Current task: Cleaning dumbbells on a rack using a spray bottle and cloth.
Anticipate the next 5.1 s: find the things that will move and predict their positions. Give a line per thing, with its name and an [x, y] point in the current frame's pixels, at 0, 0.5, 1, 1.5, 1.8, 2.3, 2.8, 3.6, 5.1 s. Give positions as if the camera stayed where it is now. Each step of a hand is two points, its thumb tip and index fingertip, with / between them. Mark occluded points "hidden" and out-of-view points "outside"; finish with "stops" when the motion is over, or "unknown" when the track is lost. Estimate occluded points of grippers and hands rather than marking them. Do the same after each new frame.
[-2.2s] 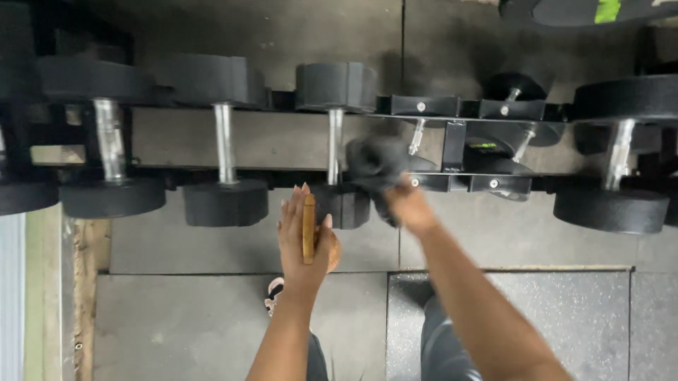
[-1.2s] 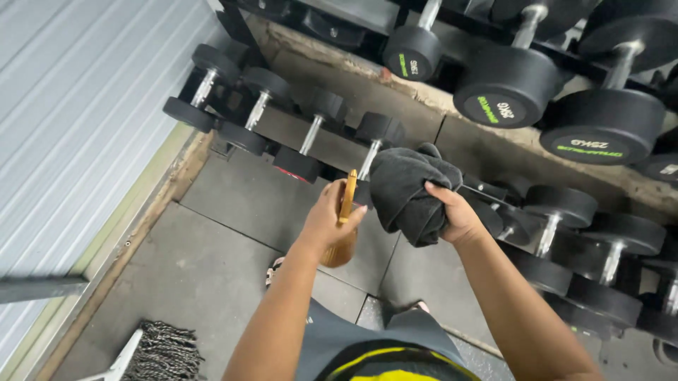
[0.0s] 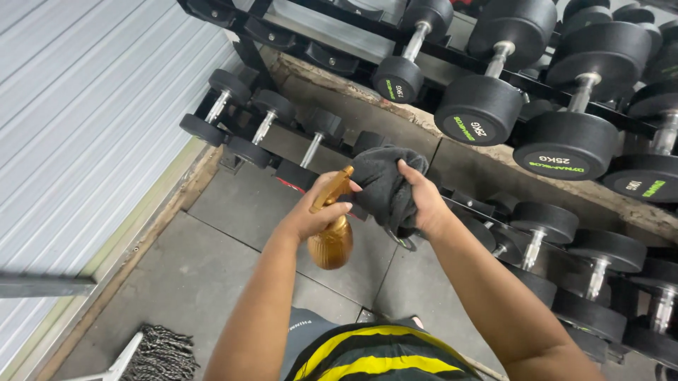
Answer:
amber spray bottle: [331, 224] [329, 189] [322, 190] [336, 198] [332, 189] [339, 192] [321, 180] [311, 171] [313, 161]
dark grey cloth: [388, 188] [387, 168] [402, 194] [394, 179] [390, 179] [384, 178] [355, 171] [381, 203] [399, 199]
left hand: [346, 207]/[349, 178] [340, 175]/[329, 145] [331, 184]/[330, 171] [348, 184]/[344, 184] [342, 183]/[340, 172] [346, 190]/[341, 182] [327, 175]/[322, 161] [318, 167]/[317, 154] [324, 154]/[326, 144]
right hand: [401, 161]/[377, 170] [397, 157]/[388, 158] [408, 189]/[411, 187] [393, 176]/[400, 173] [388, 177]/[394, 174] [383, 175]/[387, 174] [357, 189]/[351, 180] [381, 214]/[384, 194] [396, 202]/[400, 201]

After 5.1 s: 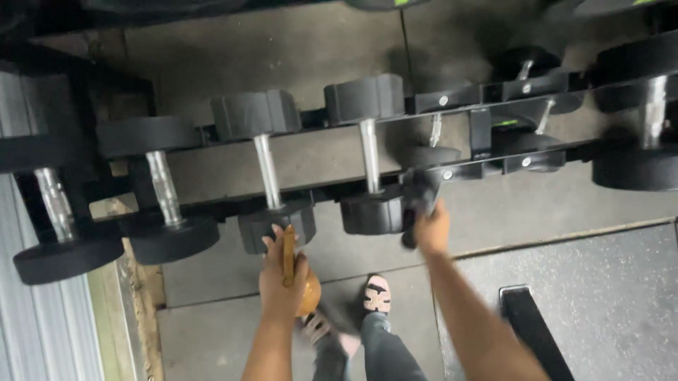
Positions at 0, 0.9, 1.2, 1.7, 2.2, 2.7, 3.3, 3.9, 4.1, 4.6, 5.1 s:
amber spray bottle: [298, 277] [268, 256] [242, 200] [242, 184] [242, 183] [238, 184] [238, 184] [245, 172] [240, 168] [244, 176] [239, 175]
dark grey cloth: [420, 201] [368, 220] [390, 153] [375, 151] [307, 194] [366, 152] [413, 95] [322, 128] [361, 111] [326, 142] [351, 124]
left hand: [302, 255]/[290, 233] [276, 237]/[273, 217] [254, 196]/[247, 164] [254, 178]/[240, 152] [253, 171]/[234, 145] [243, 167]/[235, 148] [246, 177]/[239, 155] [258, 161]/[253, 139] [254, 161]/[247, 139] [256, 165]/[250, 141] [252, 161]/[247, 139]
right hand: [420, 209]/[423, 202] [378, 248]/[378, 235] [390, 148]/[396, 150] [348, 150]/[368, 155] [326, 199]/[315, 187] [349, 174]/[372, 155] [397, 117]/[405, 94] [308, 150]/[310, 141] [363, 126]/[356, 107] [301, 159]/[305, 152] [354, 150]/[357, 132]

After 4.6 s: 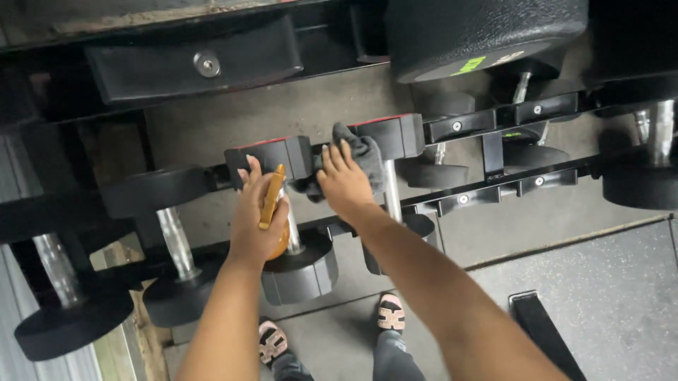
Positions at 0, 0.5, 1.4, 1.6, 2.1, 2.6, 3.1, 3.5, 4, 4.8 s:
amber spray bottle: [274, 215] [271, 215] [274, 216] [273, 215] [268, 223] [262, 229] [262, 223] [259, 225] [250, 225] [272, 209]
dark grey cloth: [350, 162] [382, 145] [430, 127] [426, 132] [346, 152] [420, 117] [327, 184] [332, 220] [313, 224] [346, 215]
left hand: [286, 201]/[276, 175] [282, 198]/[273, 174] [283, 199]/[275, 176] [283, 198]/[274, 177] [277, 204]/[270, 183] [274, 217]/[267, 198] [272, 222]/[267, 202] [271, 226]/[264, 202] [263, 221]/[260, 200] [287, 199]/[280, 172]
right hand: [326, 183]/[327, 173] [387, 171]/[389, 154] [432, 126]/[421, 126] [423, 158]/[426, 138] [352, 159]/[347, 155] [414, 139]/[426, 125] [338, 207]/[332, 199] [346, 222]/[345, 213] [308, 240]/[301, 228] [350, 234]/[347, 220]

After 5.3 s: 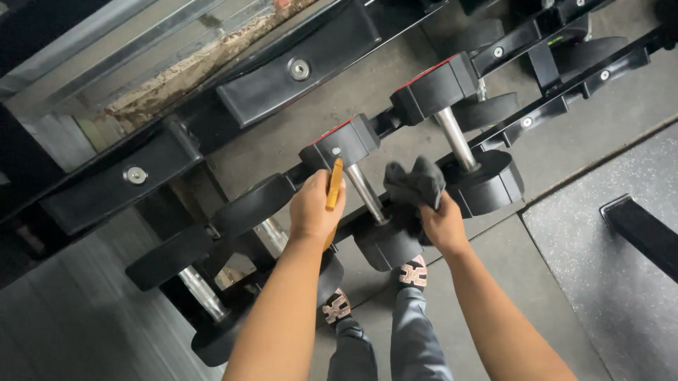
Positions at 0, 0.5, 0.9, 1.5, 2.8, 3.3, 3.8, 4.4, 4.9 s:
amber spray bottle: [332, 195] [298, 227] [291, 233] [303, 238] [273, 253] [267, 256] [268, 256] [310, 276] [309, 294]
dark grey cloth: [413, 187] [336, 165] [388, 134] [351, 166] [322, 188] [319, 175] [376, 194] [364, 190] [377, 218]
left hand: [343, 182]/[331, 183] [305, 213]/[277, 187] [288, 213]/[271, 196] [305, 215]/[288, 192] [278, 233]/[267, 215] [268, 236]/[255, 213] [271, 233]/[260, 221] [319, 265]/[295, 235] [315, 278]/[289, 252]
right hand: [420, 206]/[418, 191] [321, 202]/[326, 193] [394, 149]/[389, 132] [338, 200]/[339, 189] [309, 214]/[310, 206] [341, 190]/[331, 184] [383, 177]/[386, 169] [357, 187]/[365, 175] [393, 231]/[387, 215]

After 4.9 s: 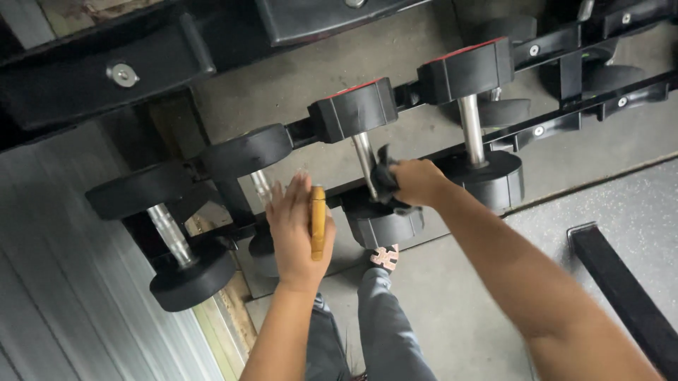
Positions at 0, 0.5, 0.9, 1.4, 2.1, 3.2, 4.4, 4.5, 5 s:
amber spray bottle: [318, 228] [303, 274] [318, 299] [330, 322] [355, 308] [363, 316] [393, 257] [389, 249] [384, 245]
dark grey cloth: [387, 180] [348, 172] [361, 177] [370, 176] [379, 191] [443, 176] [459, 196] [465, 197] [443, 174]
left hand: [327, 214]/[307, 178] [310, 257]/[276, 230] [325, 281]/[297, 252] [333, 308]/[317, 282] [357, 294]/[334, 273] [364, 302]/[342, 282] [400, 250]/[386, 233] [406, 231]/[393, 226] [392, 223]/[375, 217]
right hand: [401, 196]/[398, 179] [357, 189]/[351, 177] [382, 199]/[371, 185] [365, 204]/[348, 192] [395, 222]/[380, 218] [438, 175]/[437, 171] [465, 204]/[466, 196] [472, 206]/[471, 197] [452, 186]/[453, 182]

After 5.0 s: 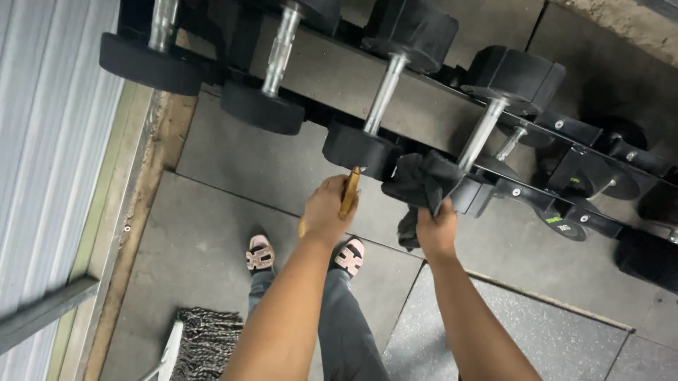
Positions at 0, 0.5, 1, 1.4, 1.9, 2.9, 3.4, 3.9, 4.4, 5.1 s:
amber spray bottle: [337, 206] [296, 214] [222, 201] [209, 190] [182, 181] [226, 172] [246, 155] [194, 164] [142, 119] [167, 106]
dark grey cloth: [422, 188] [362, 159] [346, 143] [405, 177] [347, 142] [348, 149] [341, 150] [264, 103] [256, 93] [265, 98]
left hand: [357, 193]/[346, 179] [307, 208]/[283, 169] [234, 190]/[209, 149] [224, 181]/[201, 136] [197, 173]/[173, 126] [239, 167]/[229, 131] [265, 144]/[259, 142] [208, 151]/[169, 112] [154, 115]/[128, 60] [181, 92]/[170, 46]
right hand: [422, 203]/[425, 200] [335, 189]/[334, 173] [321, 172]/[319, 156] [381, 195]/[392, 176] [331, 169]/[331, 143] [325, 170]/[323, 153] [325, 179]/[319, 160] [244, 135]/[240, 121] [251, 118]/[243, 97] [235, 121]/[243, 113]

